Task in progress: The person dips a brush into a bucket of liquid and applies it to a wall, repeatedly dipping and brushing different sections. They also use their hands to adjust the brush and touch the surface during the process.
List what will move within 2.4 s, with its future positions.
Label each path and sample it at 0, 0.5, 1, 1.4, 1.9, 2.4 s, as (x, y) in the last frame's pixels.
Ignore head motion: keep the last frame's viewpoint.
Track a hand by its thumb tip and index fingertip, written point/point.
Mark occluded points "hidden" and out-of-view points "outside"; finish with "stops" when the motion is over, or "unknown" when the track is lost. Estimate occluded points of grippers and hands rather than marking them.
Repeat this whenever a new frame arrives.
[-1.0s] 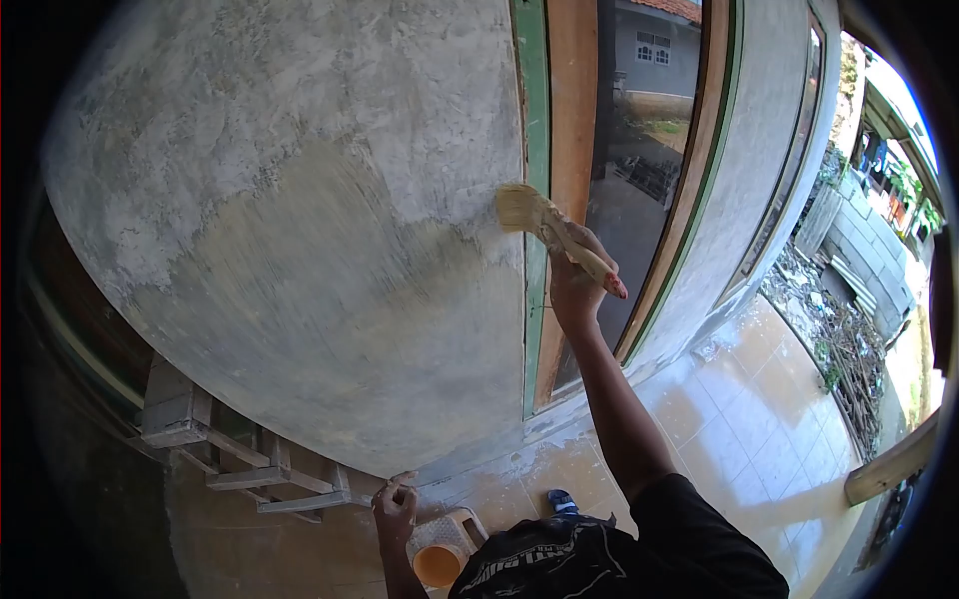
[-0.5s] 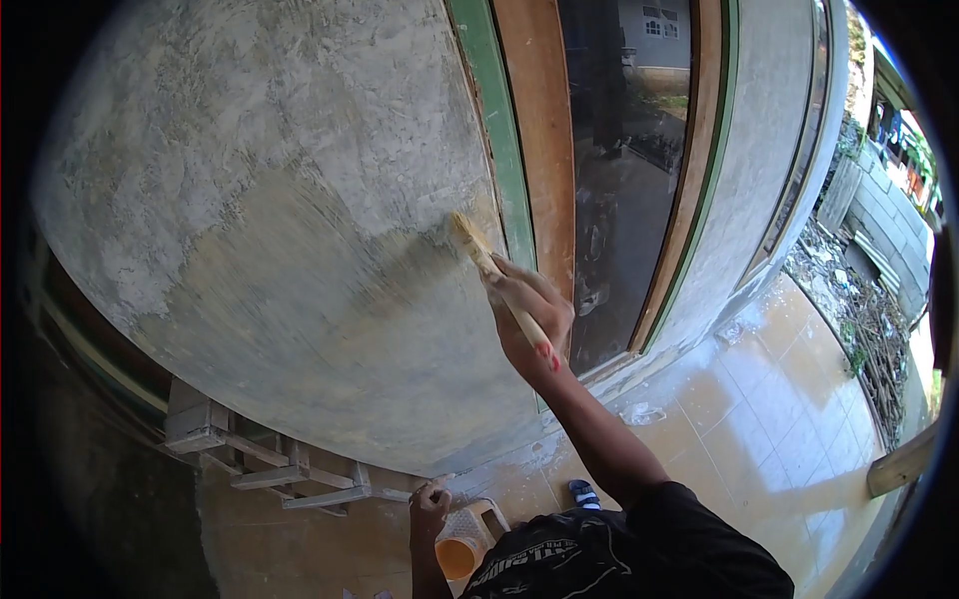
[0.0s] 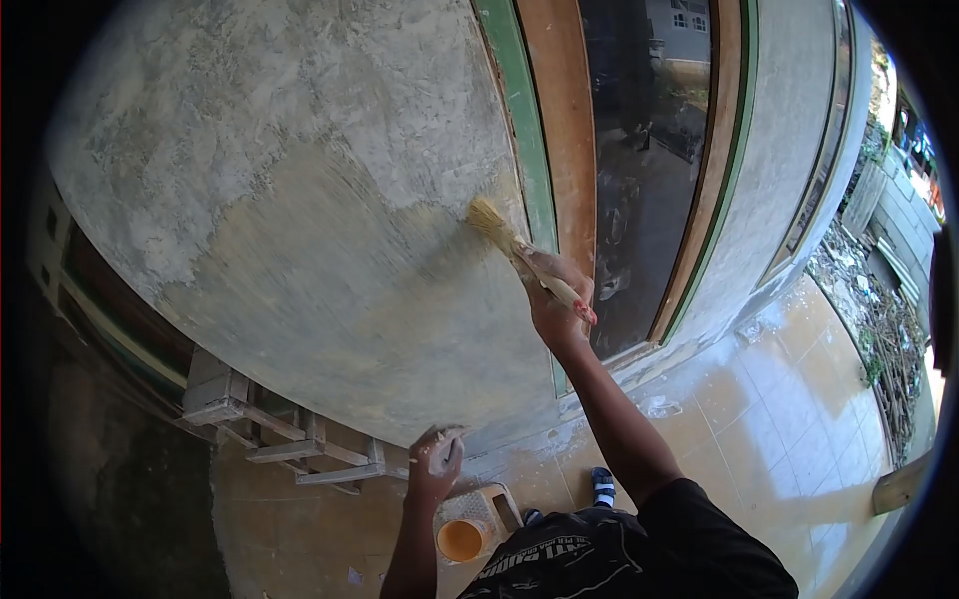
wooden paintbrush with red-tipped handle: (523, 255) (567, 234) (533, 241) (533, 257) (530, 305) (537, 288)
left hand: (458, 443)/(459, 434) (340, 118)/(338, 107) (144, 189)/(142, 185) (143, 193)/(138, 189) (149, 188)/(142, 182) (490, 340)/(479, 357)
right hand: (525, 270)/(528, 256) (556, 240)/(560, 219) (537, 263)/(526, 248) (531, 261)/(516, 256) (537, 318)/(531, 314) (534, 301)/(532, 292)

